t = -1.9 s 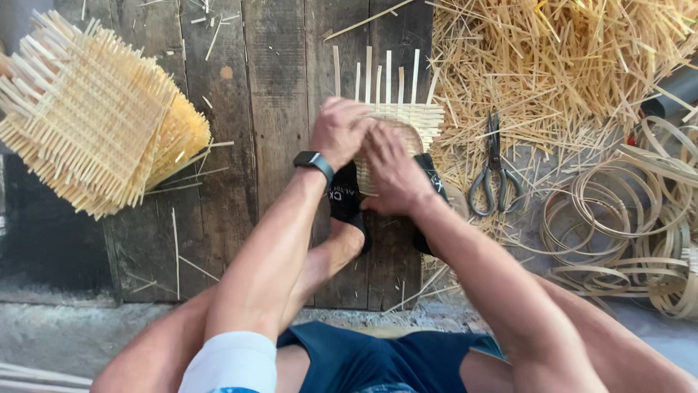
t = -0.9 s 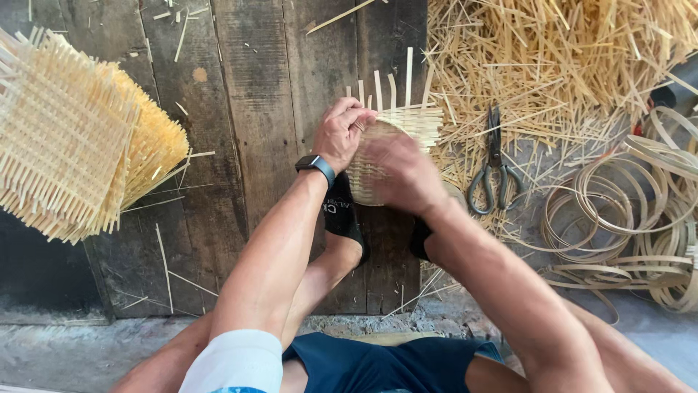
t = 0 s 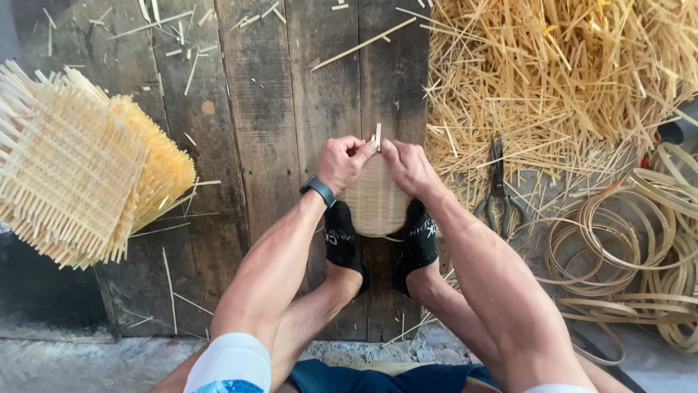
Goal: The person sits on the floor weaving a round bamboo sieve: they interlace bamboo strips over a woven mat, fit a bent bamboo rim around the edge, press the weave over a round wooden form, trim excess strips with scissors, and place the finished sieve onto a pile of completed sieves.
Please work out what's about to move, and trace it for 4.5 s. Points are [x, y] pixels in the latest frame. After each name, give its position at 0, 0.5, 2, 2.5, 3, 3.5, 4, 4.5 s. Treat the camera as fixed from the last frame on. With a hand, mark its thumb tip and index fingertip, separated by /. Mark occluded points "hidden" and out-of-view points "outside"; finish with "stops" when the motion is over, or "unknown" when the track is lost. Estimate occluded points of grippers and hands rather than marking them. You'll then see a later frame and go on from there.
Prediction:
round woven bamboo sieve: [377, 191] [383, 173] [389, 185] [389, 185] [387, 184] [397, 191] [394, 192] [391, 195]
round wooden form with block handle: [453, 237] [453, 237] [388, 186] [388, 185] [387, 184] [395, 190] [391, 191] [388, 196]
large metal scissors: [498, 192] [498, 192] [440, 211] [452, 202] [460, 204] [447, 188] [448, 180] [448, 177]
left hand: [376, 143]/[371, 147] [382, 168]/[374, 148] [404, 212]/[392, 165] [397, 215]/[394, 165] [386, 216]/[401, 168] [407, 220]/[398, 170] [385, 222]/[406, 175] [382, 218]/[406, 189]
right hand: [382, 139]/[388, 156] [539, 167]/[560, 182] [431, 220]/[440, 232] [444, 218]/[454, 232] [446, 216]/[456, 231] [459, 209]/[482, 198] [460, 190]/[480, 179] [462, 184]/[474, 175]

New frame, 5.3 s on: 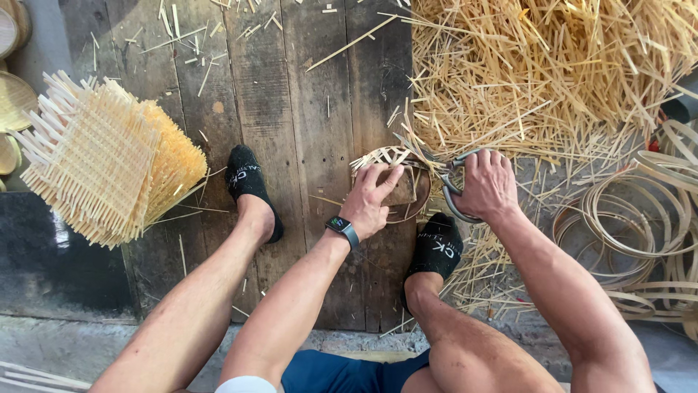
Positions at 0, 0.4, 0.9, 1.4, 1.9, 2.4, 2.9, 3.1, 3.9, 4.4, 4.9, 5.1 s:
round woven bamboo sieve: [395, 188] [392, 184] [389, 184] [383, 177] [382, 178] [380, 177] [376, 177] [376, 177] [375, 178] [376, 179] [392, 186] [395, 187]
round wooden form with block handle: [396, 189] [393, 186] [391, 187] [386, 178] [386, 180] [382, 181] [377, 178] [377, 179] [375, 180] [376, 181] [392, 193] [394, 193]
large metal scissors: [444, 170] [445, 171] [446, 173] [448, 170] [447, 167] [444, 163] [541, 205] [482, 220] [536, 182] [568, 116] [511, 148] [511, 148]
left hand: [380, 204]/[400, 164] [410, 201]/[382, 158] [390, 213]/[395, 166] [396, 203]/[390, 158] [392, 204]/[385, 155] [379, 204]/[392, 162] [401, 194]/[366, 155] [398, 196]/[364, 157] [393, 205]/[361, 156] [366, 174]/[336, 144] [397, 155]/[391, 145] [397, 155]/[391, 146]
right hand: [458, 181]/[481, 165] [461, 186]/[479, 164] [465, 169]/[474, 159] [465, 178]/[477, 164] [458, 172]/[475, 161] [463, 166]/[476, 161] [527, 225]/[545, 232] [468, 238]/[489, 238] [523, 199]/[545, 204] [550, 142]/[588, 142] [426, 180]/[427, 174] [421, 171]/[423, 173]

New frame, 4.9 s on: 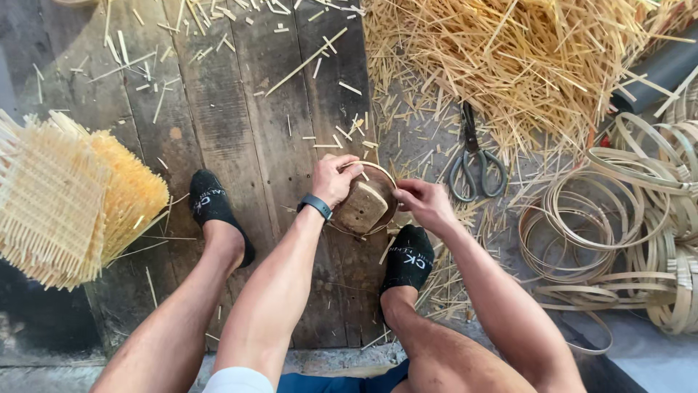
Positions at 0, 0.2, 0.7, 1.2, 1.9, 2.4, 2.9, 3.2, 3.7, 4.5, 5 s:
round woven bamboo sieve: [361, 198] [365, 198] [361, 196] [361, 196] [346, 195] [353, 180] [352, 185] [350, 181] [367, 198] [311, 198] [314, 197]
round wooden form with block handle: [361, 204] [364, 204] [361, 199] [361, 197] [352, 194] [360, 185] [354, 192] [354, 190] [386, 216] [392, 229] [391, 224]
left hand: [363, 166]/[357, 157] [364, 166]/[358, 157] [324, 171]/[321, 175] [334, 189]/[327, 183] [331, 204]/[328, 198] [332, 167]/[332, 173] [329, 164]/[332, 174] [319, 161]/[327, 167] [343, 211]/[344, 175] [275, 202]/[274, 197] [290, 210]/[285, 206]
right hand: [393, 190]/[394, 183] [387, 181]/[390, 183] [384, 199]/[385, 203] [388, 196]/[387, 200] [376, 210]/[376, 208] [340, 210]/[375, 190] [334, 216]/[372, 184] [341, 217]/[374, 186] [397, 213]/[395, 209] [418, 225]/[394, 218] [417, 219]/[394, 214]

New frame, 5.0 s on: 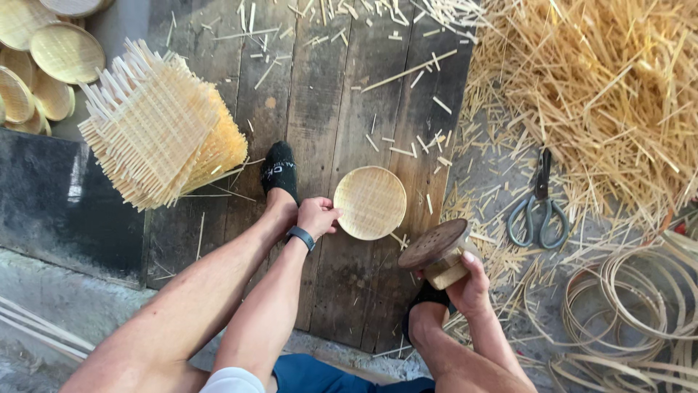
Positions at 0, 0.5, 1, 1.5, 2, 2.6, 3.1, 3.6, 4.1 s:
round wooden form with block handle: [437, 251] [442, 250] [413, 215] [403, 198] [403, 198] hidden hidden hidden hidden
square woven bamboo mat: [147, 126] [147, 126] [147, 126] [140, 114] [77, 65] [405, 207] [400, 211] [398, 211] [399, 218]
left hand: [344, 208]/[340, 203] [306, 8]/[318, 8] [396, 197]/[392, 190] [211, 142]/[155, 88] [55, 86]/[64, 88] [374, 260]/[387, 247] [362, 205]/[346, 181] [360, 207]/[355, 196] [322, 194]/[304, 175]
right hand: [469, 254]/[444, 242] [474, 253]/[446, 241] [458, 216]/[435, 210] [445, 219]/[434, 222] [449, 223]/[436, 221] [458, 204]/[448, 202] [436, 215]/[440, 205] [435, 215]/[445, 204] [598, 307]/[627, 306]

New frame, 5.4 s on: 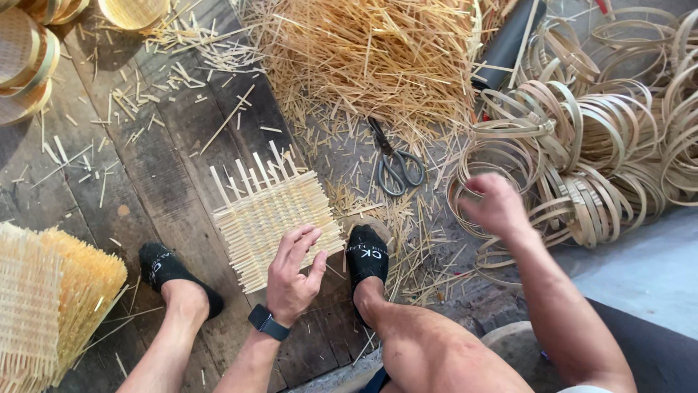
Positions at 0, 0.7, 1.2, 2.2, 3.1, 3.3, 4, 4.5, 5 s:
bent bamboo rim hoop: hidden hidden [398, 192] [348, 247] [318, 247] [312, 247] [295, 212] [285, 201] [296, 216]
left hand: [324, 253]/[317, 233] [323, 255]/[318, 239] [326, 214]/[331, 208] [274, 195]/[301, 230] [283, 208]/[279, 227] [281, 205]/[283, 226] [231, 210]/[257, 215] [231, 206]/[247, 223] [238, 213]/[255, 225]
right hand: [462, 196]/[470, 179] [485, 226]/[484, 223] [411, 246]/[403, 243] [307, 218]/[292, 212] [322, 195]/[349, 215] [322, 192]/[345, 212] [338, 173]/[329, 189] [336, 197]/[331, 219] [338, 174]/[333, 200]

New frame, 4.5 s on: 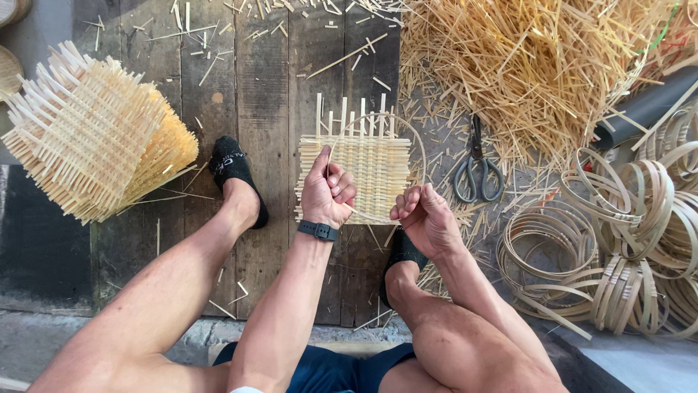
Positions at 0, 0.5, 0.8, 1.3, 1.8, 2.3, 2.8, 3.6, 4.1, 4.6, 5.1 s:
bent bamboo rim hoop: [376, 167] [381, 186] [382, 199] [373, 193] [361, 177] [357, 181] [357, 181] [358, 183] [363, 184] [360, 188] [354, 190]
left hand: [323, 148]/[330, 171] [330, 158]/[339, 176] [337, 163]/[334, 185] [329, 155]/[340, 166] [325, 169]/[321, 164] [323, 172]/[318, 167] [323, 171]/[318, 166] [325, 166]/[323, 163] [356, 148]/[355, 146] [355, 144]/[352, 149] [357, 139]/[353, 147]
right hand: [429, 186]/[414, 204] [440, 165]/[424, 187] [434, 170]/[437, 202] [417, 183]/[415, 178] [395, 169]/[399, 161] [394, 174]/[398, 168] [392, 172]/[398, 166] [373, 172]/[384, 152] [339, 228]/[338, 185] [359, 148]/[362, 148] [366, 138]/[374, 146]

